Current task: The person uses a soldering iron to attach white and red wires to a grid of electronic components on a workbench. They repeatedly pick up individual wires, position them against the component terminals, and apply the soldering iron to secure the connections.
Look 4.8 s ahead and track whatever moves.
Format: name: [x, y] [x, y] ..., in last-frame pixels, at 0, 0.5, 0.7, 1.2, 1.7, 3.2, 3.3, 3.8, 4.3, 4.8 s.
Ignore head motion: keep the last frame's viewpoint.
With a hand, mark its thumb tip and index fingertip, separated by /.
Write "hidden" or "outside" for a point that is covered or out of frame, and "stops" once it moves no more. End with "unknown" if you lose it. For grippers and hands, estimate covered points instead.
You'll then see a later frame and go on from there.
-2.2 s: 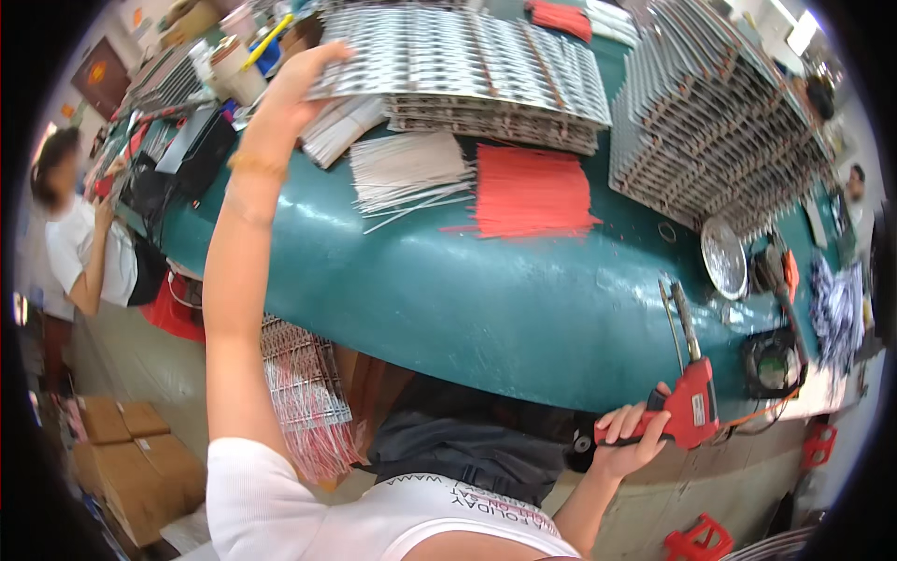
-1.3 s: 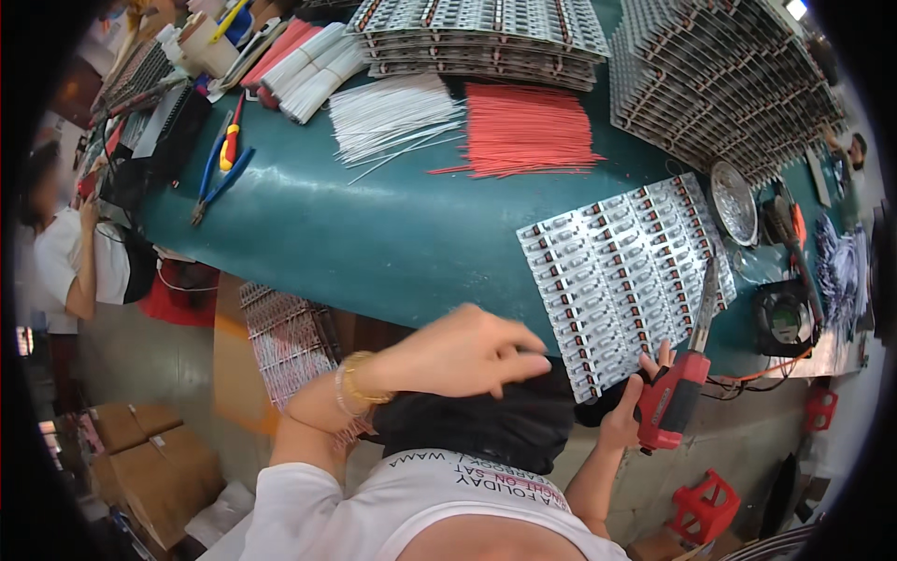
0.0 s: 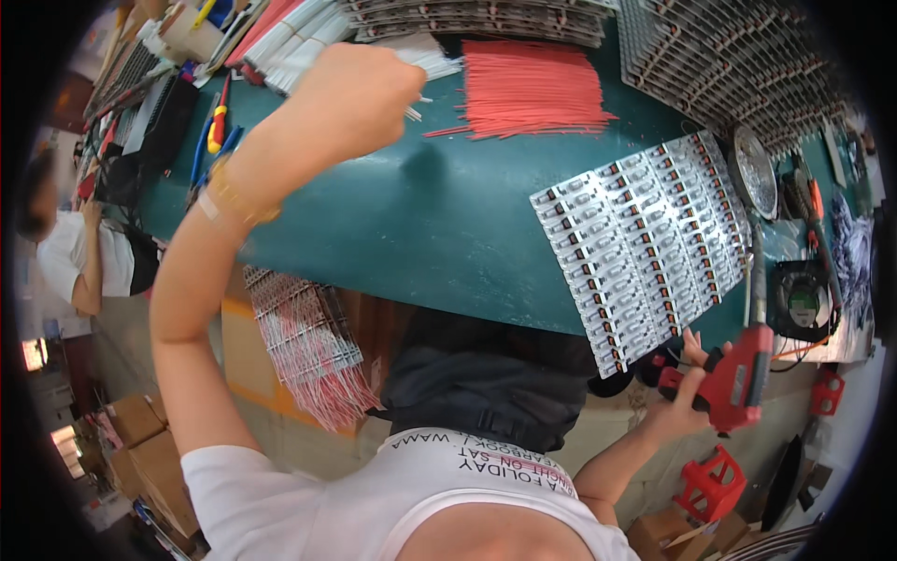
red soldering gun: [744, 362] [673, 350] [665, 343] [683, 346] [669, 359] [678, 375] [677, 374] [674, 375] [679, 382] [674, 391]
bunch of white wires: [409, 109] [477, 226] [488, 227] [494, 225] [501, 234] [503, 247] [503, 244] [504, 246] [510, 248] [538, 252]
left hand: [396, 100]/[391, 98] [502, 210]/[494, 210] [505, 213]/[497, 217] [510, 213]/[498, 218] [510, 223]/[507, 222] [521, 237]/[512, 234] [521, 232]/[512, 230] [520, 234]/[511, 236] [518, 235]/[512, 236] [523, 250]/[523, 243]
right hand: [699, 362]/[725, 345] [643, 413]/[645, 344] [638, 401]/[628, 357] [647, 415]/[618, 371] [642, 425]/[629, 367] [646, 442]/[642, 368] [645, 441]/[641, 367] [642, 441]/[634, 375] [645, 447]/[637, 381] unknown

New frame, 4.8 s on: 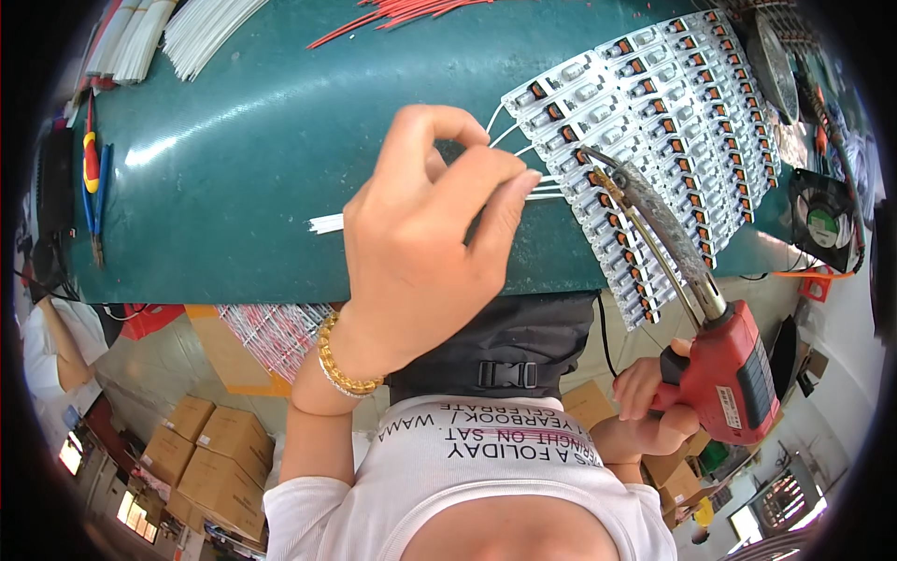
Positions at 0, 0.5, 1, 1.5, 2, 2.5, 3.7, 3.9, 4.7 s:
red soldering gun: [711, 343] [703, 347] [713, 352] [698, 359] [710, 369] [698, 373] [697, 382] [681, 383] [709, 378]
bunch of white wires: [526, 182] [512, 182] [529, 187] [507, 214] [497, 213] [480, 190] [484, 202] [484, 201] [504, 175]
left hand: [502, 181]/[500, 172] [507, 177]/[498, 178] [512, 181]/[514, 178] [515, 207]/[514, 204] [512, 202]/[516, 197] [526, 220]/[525, 221] [534, 240]/[537, 238] [535, 241]/[537, 241] [534, 222]/[540, 219]

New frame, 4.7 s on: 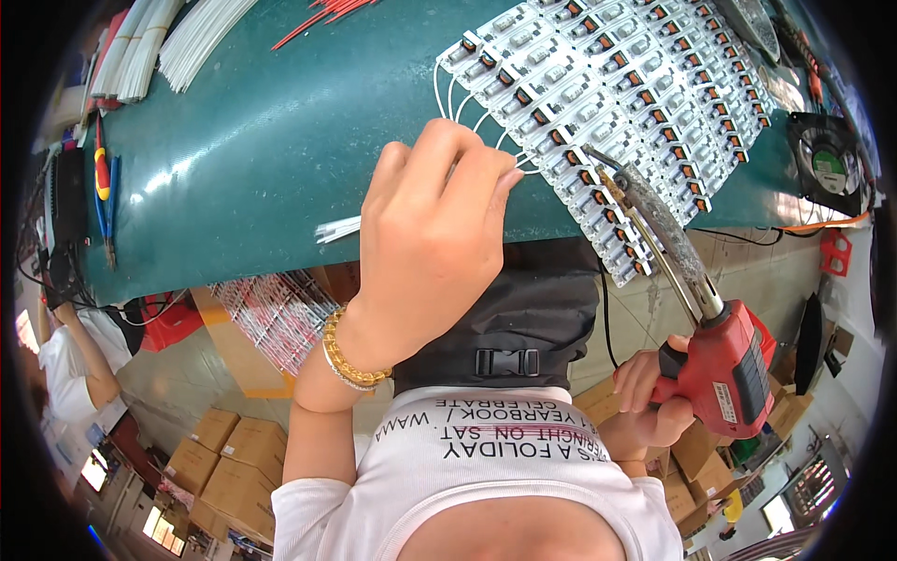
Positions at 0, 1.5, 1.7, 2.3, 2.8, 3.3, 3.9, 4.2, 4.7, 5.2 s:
red soldering gun: [723, 342] [733, 339] [732, 336] [718, 331] [724, 361] [702, 371] [709, 378] [702, 384] stops
bunch of white wires: [469, 140] [420, 154] stops
bunch of white wires: hidden hidden hidden [250, 8] [473, 227] [498, 250] [498, 249] [508, 261] stops
left hand: [496, 177]/[497, 170] [254, 18]/outside outside [232, 13]/[239, 1] [459, 234]/[446, 238] [519, 238]/[513, 246] [517, 237]/[511, 246] [525, 250]/[522, 254] stops
right hand: [688, 417]/[670, 320] [704, 395]/[694, 312] [700, 395]/[693, 318] [685, 393]/[676, 313] [684, 435]/[671, 339] [638, 419]/[661, 362] [665, 452]/[666, 358] [663, 453]/[661, 374] [664, 457]/[669, 369] [669, 456]/[667, 365]

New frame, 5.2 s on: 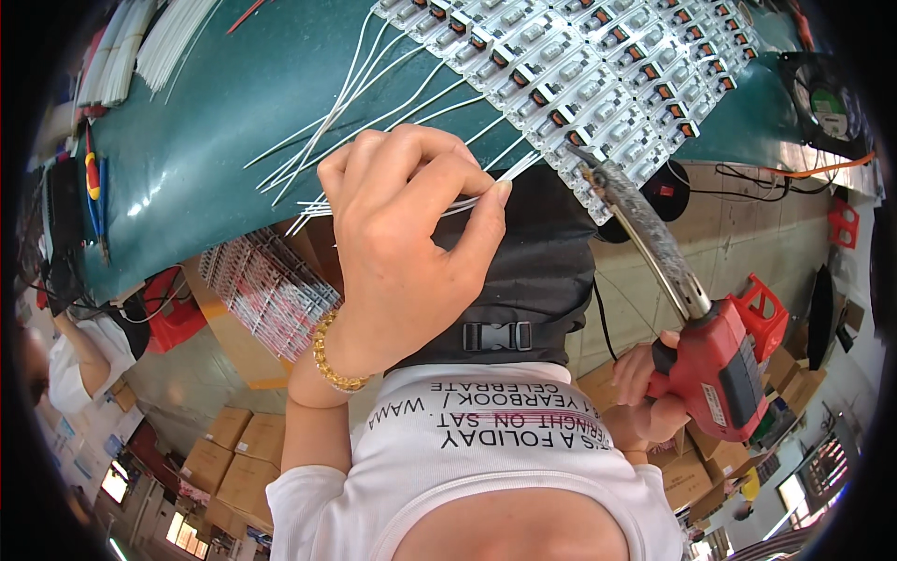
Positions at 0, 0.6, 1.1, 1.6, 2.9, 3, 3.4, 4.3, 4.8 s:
red soldering gun: [712, 342] [731, 353] [699, 356] [713, 360] [721, 363] [726, 372] [724, 374] [721, 380] [711, 384]
bunch of white wires: [462, 205] [510, 189] [487, 214] [494, 212] [481, 235] [494, 233] [525, 220] [537, 251] [538, 252]
left hand: [484, 190]/[477, 194] [493, 202]/[496, 201] [517, 199]/[507, 210] [514, 201]/[505, 210] [527, 226]/[522, 217] [531, 226]/[528, 218] [529, 229]/[531, 214] [545, 231]/[542, 231] [545, 231]/[543, 232]
right hand: [677, 428]/[669, 323] [690, 434]/[681, 322] [669, 437]/[661, 345] [683, 434]/[680, 328] [686, 435]/[681, 337] [687, 437]/[683, 339] unknown

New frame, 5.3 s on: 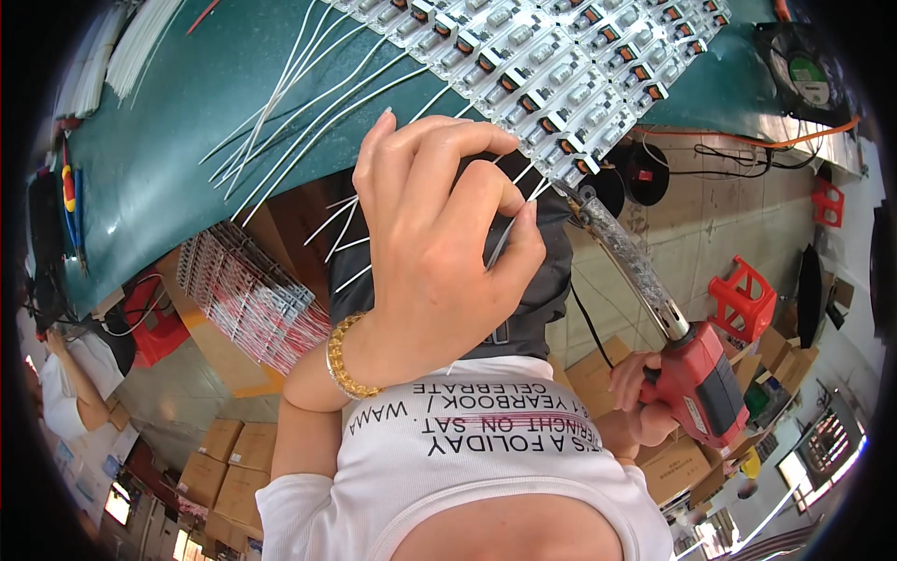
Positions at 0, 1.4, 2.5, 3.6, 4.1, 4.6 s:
red soldering gun: [692, 362] [740, 217] [688, 160] [680, 154] [704, 233] [710, 226]
bunch of white wires: [502, 236] [452, 242] stops
bunch of red wires: hidden outside [289, 78] [295, 66] [309, 76] [315, 73]
left hand: [505, 208]/[501, 208] outside [318, 45]/[302, 58] [315, 38]/[298, 56] [332, 53]/[313, 71] [338, 51]/[315, 70]
right hand: [667, 430]/[661, 339] [720, 285]/[687, 203] [666, 308]/[608, 169] [626, 289]/[606, 167] [646, 345]/[639, 234] [656, 329]/[633, 226]

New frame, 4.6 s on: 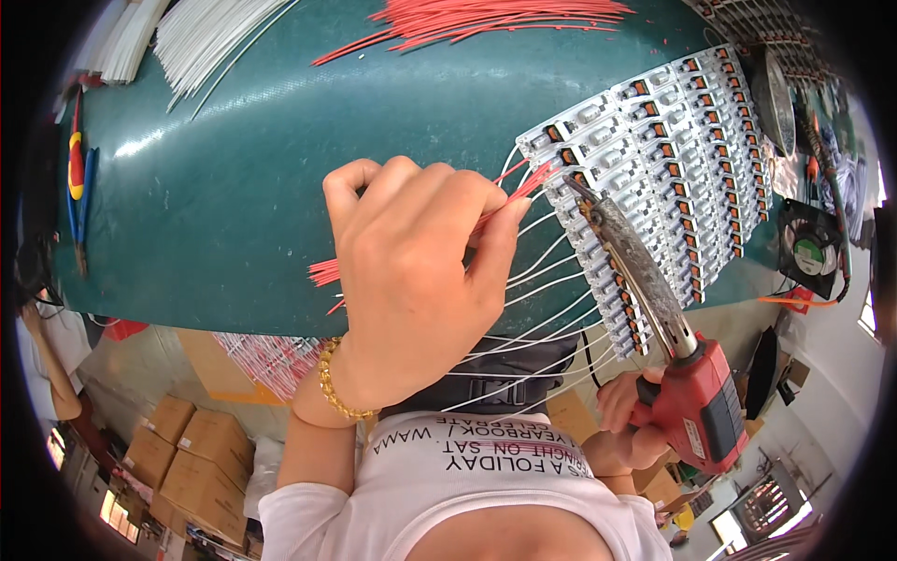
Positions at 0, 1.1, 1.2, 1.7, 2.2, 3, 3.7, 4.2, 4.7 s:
red soldering gun: [695, 381] [681, 383] [684, 385] [696, 384] [686, 395] [689, 396] [669, 399] [683, 403] [672, 394]
bunch of red wires: [484, 219] [492, 247] [490, 246] [477, 238] [492, 257] [493, 256] [507, 268] [508, 262] [500, 259]
left hand: [510, 203]/[489, 221] [510, 227]/[505, 235] [510, 227]/[505, 235] [513, 225]/[509, 231] [521, 238]/[510, 255] [520, 241]/[511, 257] [539, 255]/[529, 264] [540, 248]/[525, 262] [533, 246]/[513, 263]
right hand: [647, 441]/[644, 362] [649, 453]/[629, 366] [655, 457]/[637, 369] [664, 454]/[651, 357] [657, 469]/[643, 380] [653, 458]/[645, 369] [644, 465]/[627, 397] [647, 464]/[640, 372] [642, 457]/[632, 384]

